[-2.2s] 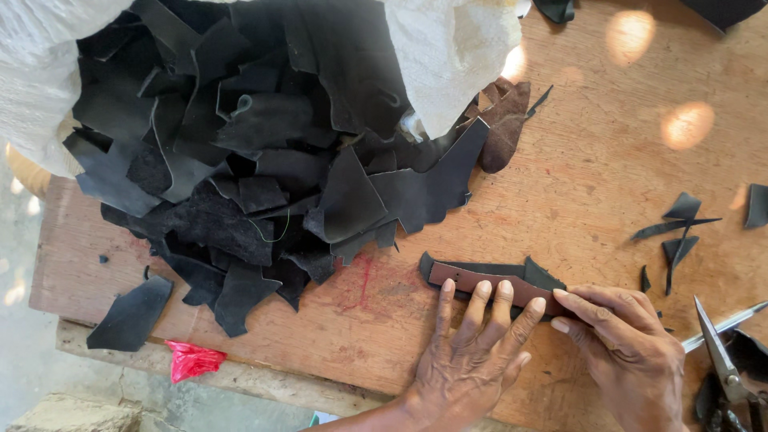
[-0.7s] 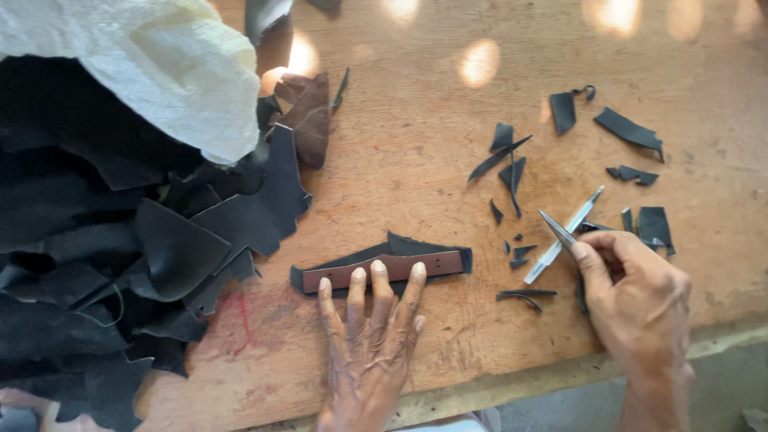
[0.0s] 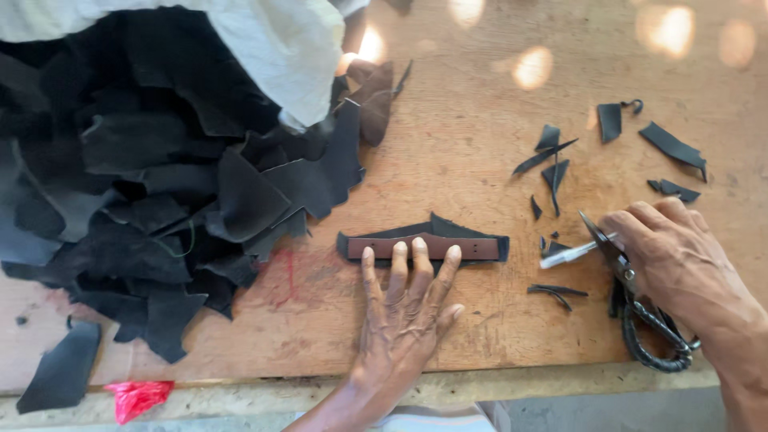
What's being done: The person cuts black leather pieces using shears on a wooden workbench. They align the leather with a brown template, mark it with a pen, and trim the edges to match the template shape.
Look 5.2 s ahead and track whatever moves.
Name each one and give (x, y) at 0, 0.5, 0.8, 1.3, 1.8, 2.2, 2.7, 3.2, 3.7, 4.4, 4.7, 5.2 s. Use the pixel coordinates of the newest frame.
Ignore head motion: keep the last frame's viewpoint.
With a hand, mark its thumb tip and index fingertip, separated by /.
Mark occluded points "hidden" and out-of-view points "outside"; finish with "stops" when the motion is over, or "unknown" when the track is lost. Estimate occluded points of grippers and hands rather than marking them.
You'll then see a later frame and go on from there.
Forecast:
brown template strip: (422, 247) (425, 245) (421, 247) (423, 246) (422, 245) (424, 245) (423, 245) (424, 245) (424, 244) (404, 244) (380, 242) (385, 240)
long black leather piece: (432, 228) (432, 226) (434, 227) (435, 226) (434, 225) (434, 226) (434, 225) (434, 226) (434, 224) (414, 226) (363, 236) (367, 234)
white pen: (574, 252) (576, 244) (576, 230) (632, 200) (553, 236) (544, 246) (534, 257) (549, 245) (538, 246) (465, 243) (402, 230) (399, 243)
left hand: (459, 307)/(454, 251) (466, 311)/(451, 249) (468, 310)/(453, 250) (467, 309)/(453, 250) (465, 307)/(450, 248) (467, 308)/(466, 250) (465, 309)/(465, 251) (466, 311)/(465, 251) (467, 309)/(466, 250) (459, 319)/(468, 266) (452, 331)/(459, 281) (446, 312)/(449, 268)
right hand: (632, 252)/(611, 230) (619, 250)/(610, 230) (620, 239)/(626, 229) (682, 222)/(689, 212) (501, 251)/(502, 241) (491, 252)/(498, 243) (490, 256)/(494, 249) (494, 248)/(500, 241) (492, 249)/(495, 242) (420, 255)/(417, 239) (380, 245)/(377, 234) (385, 246)/(376, 236)

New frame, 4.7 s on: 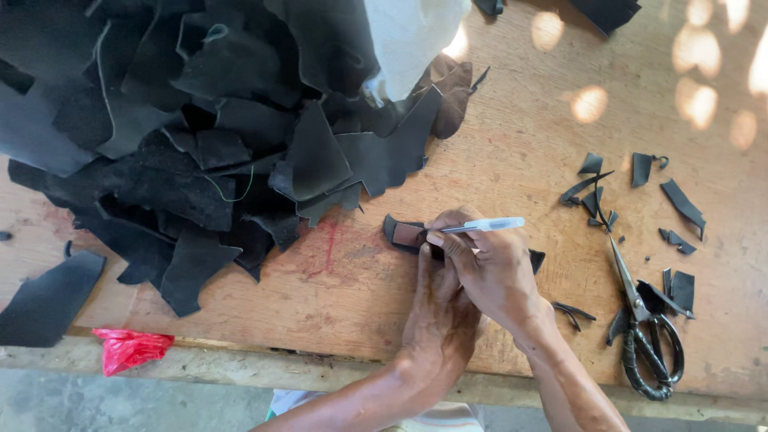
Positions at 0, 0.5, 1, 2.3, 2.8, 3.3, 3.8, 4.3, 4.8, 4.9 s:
brown template strip: (409, 236) (410, 235) (409, 235) (523, 258) (525, 257) (524, 258) (426, 236) (524, 257) (428, 239) (428, 239)
white pen: (474, 226) (469, 239) (473, 244) (435, 217) (442, 215) (432, 214) (454, 196) (436, 208) (453, 196) (452, 198)
left hand: (467, 335)/(480, 288) (460, 316)/(467, 275) (467, 324)/(479, 284) (472, 320)/(476, 280) (464, 327)/(472, 293) (462, 321)/(470, 282) (488, 317)/(484, 276) (467, 321)/(469, 285) (487, 321)/(481, 275) (487, 324)/(485, 277)
right hand: (436, 237)/(436, 225) (439, 239)/(432, 228) (437, 244)/(431, 234) (407, 234)/(400, 226) (410, 229)/(400, 220) (406, 230)/(400, 224) (415, 219)/(415, 210) (406, 229)/(402, 220) (415, 218)/(414, 205) (415, 219)/(414, 207)

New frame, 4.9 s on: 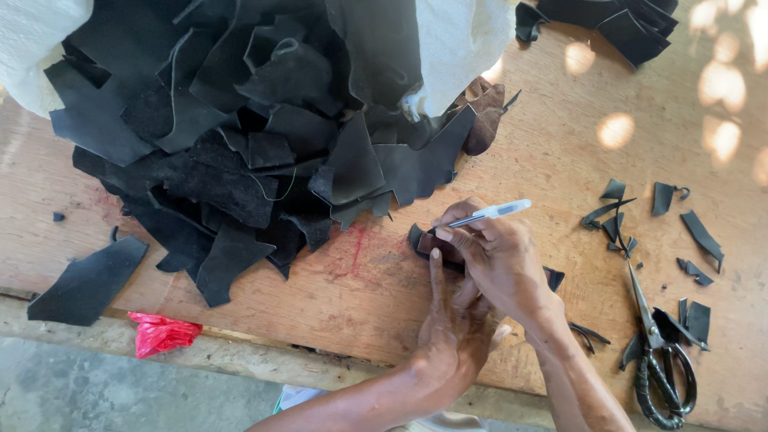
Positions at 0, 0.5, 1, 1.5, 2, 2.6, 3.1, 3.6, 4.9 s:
brown template strip: (446, 252) (468, 257) (481, 260) (458, 258) (444, 256) (478, 259) (478, 259) (446, 255) (479, 261)
long black leather piece: (415, 235) (453, 241) (471, 244) (449, 243) (412, 240) (465, 244) (467, 244) (411, 239) (477, 245)
white pen: (481, 215) (535, 233) (553, 236) (521, 232) (475, 212) (546, 236) (545, 236) (474, 213) (558, 247)
left hand: (501, 341)/(501, 294) (493, 333)/(515, 279) (495, 331)/(520, 279) (496, 338)/(510, 284) (501, 343)/(518, 291) (500, 333)/(520, 280) (501, 336)/(521, 281) (503, 343)/(520, 288) (505, 331)/(520, 278)
right hand: (443, 232)/(443, 220) (493, 247)/(489, 240) (513, 249)/(509, 239) (491, 245)/(484, 237) (446, 227)/(440, 220) (508, 250)/(499, 240) (506, 249)/(501, 238) (444, 228)/(437, 222) (522, 258)/(512, 246)

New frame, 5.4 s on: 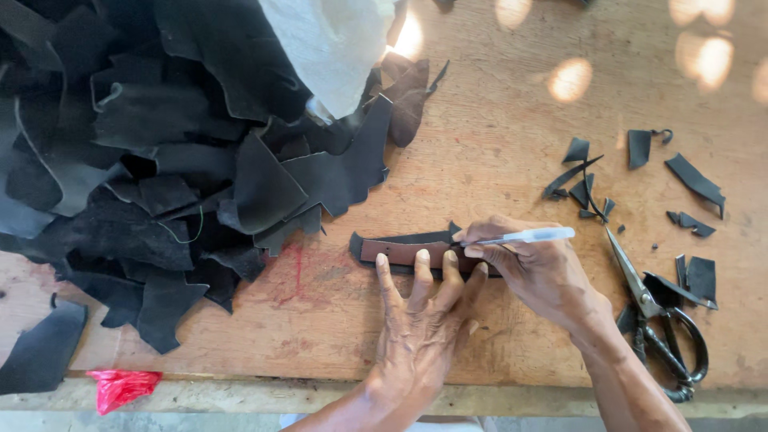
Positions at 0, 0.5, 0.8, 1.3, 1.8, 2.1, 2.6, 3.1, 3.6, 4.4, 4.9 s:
brown template strip: (437, 253) (437, 255) (437, 255) (437, 256) (436, 256) (437, 256) (437, 257) (435, 255) (402, 256) (435, 255) (440, 257)
long black leather piece: (440, 236) (449, 238) (450, 238) (450, 238) (447, 238) (450, 237) (450, 239) (423, 238) (364, 246) (450, 238) (457, 238)
white pen: (518, 236) (545, 247) (557, 251) (557, 242) (520, 238) (567, 243) (522, 241) (480, 220) (400, 221) (598, 281) (591, 279)
left hand: (470, 322)/(483, 266) (473, 322)/(488, 263) (471, 324)/(489, 264) (472, 325)/(489, 264) (470, 322)/(487, 263) (470, 325)/(490, 266) (472, 323)/(487, 263) (454, 315)/(479, 265) (475, 336)/(481, 280) (473, 336)/(495, 264) (439, 320)/(485, 273)
right hand: (478, 252)/(466, 241) (511, 261)/(499, 246) (528, 261)/(521, 250) (528, 257)/(522, 247) (487, 251)/(476, 239) (533, 260)/(525, 245) (500, 255)/(494, 243) (453, 239)/(448, 232) (386, 241)/(379, 231) (538, 282)/(544, 271) (533, 276)/(538, 267)

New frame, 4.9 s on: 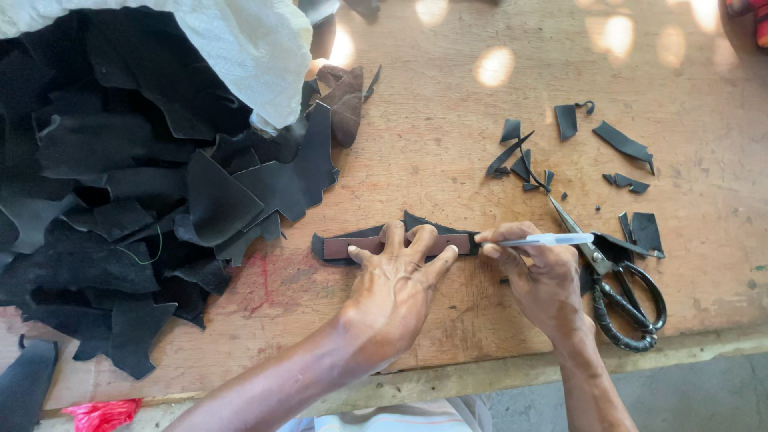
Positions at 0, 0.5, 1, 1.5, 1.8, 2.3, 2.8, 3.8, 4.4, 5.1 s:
brown template strip: (401, 244) (407, 242) (451, 245) (453, 244) (453, 245) (456, 244) (430, 246) (382, 248) hidden hidden
long black leather piece: (414, 223) (412, 221) (458, 231) (457, 231) (455, 231) (457, 230) (415, 265) (367, 263) (342, 263) (343, 261)
white pen: (538, 240) (535, 242) (542, 270) (523, 271) (539, 267) (548, 265) (537, 267) (442, 278) (392, 276) (398, 273)
left hand: (408, 303)/(446, 252) (441, 264)/(459, 248) (401, 257)/(458, 242) (398, 253)/(452, 243) (400, 253)/(451, 243) (436, 256)/(450, 244) (483, 240)/(429, 247) (492, 222)/(423, 257) (500, 220)/(431, 250) (500, 218)/(440, 250)
right hand: (487, 247)/(490, 238) (487, 249)/(488, 239) (486, 267)/(490, 258) (469, 266)/(469, 255) (484, 263)/(486, 254) (494, 265)/(496, 255) (488, 267)/(489, 254) (410, 275)/(408, 260) (381, 265)/(373, 254) (393, 268)/(386, 255)

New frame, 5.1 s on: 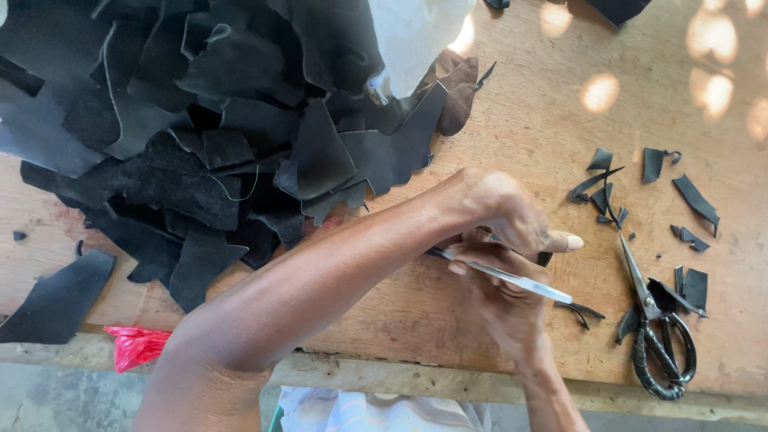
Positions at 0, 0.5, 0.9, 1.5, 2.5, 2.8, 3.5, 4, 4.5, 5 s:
brown template strip: hidden (457, 244) (472, 249) hidden (466, 246) (480, 266) (523, 158) stops
long black leather piece: (438, 252) (483, 265) (495, 268) (559, 252) (534, 249) (534, 249) (534, 249) (539, 244) (573, 243) (548, 213)
white pen: (510, 278) (563, 290) (607, 299) (654, 300) (600, 204) stops
black-handled shears: (647, 302) (647, 302) (647, 302) (647, 302) (647, 302) (647, 302) (647, 302) (626, 309) (731, 375) (506, 342)
left hand: (586, 247)/(502, 261) (576, 245)/(492, 261) (575, 246)/(519, 259) (541, 266)/(478, 274) (437, 264)/(477, 224) (446, 259)/(466, 262) (491, 205)/(488, 194) (508, 269)/(505, 220) (525, 231)/(512, 214) (502, 233)/(511, 158)
right hand: (460, 269)/(460, 254) (503, 273)/(505, 259) (539, 282)/(544, 268) (576, 290)/(581, 276) (526, 266)/(531, 249) (541, 295)/(560, 268) (576, 328)/(583, 312) (633, 377)/(666, 359) outside/(654, 392) (483, 401)/(477, 382)

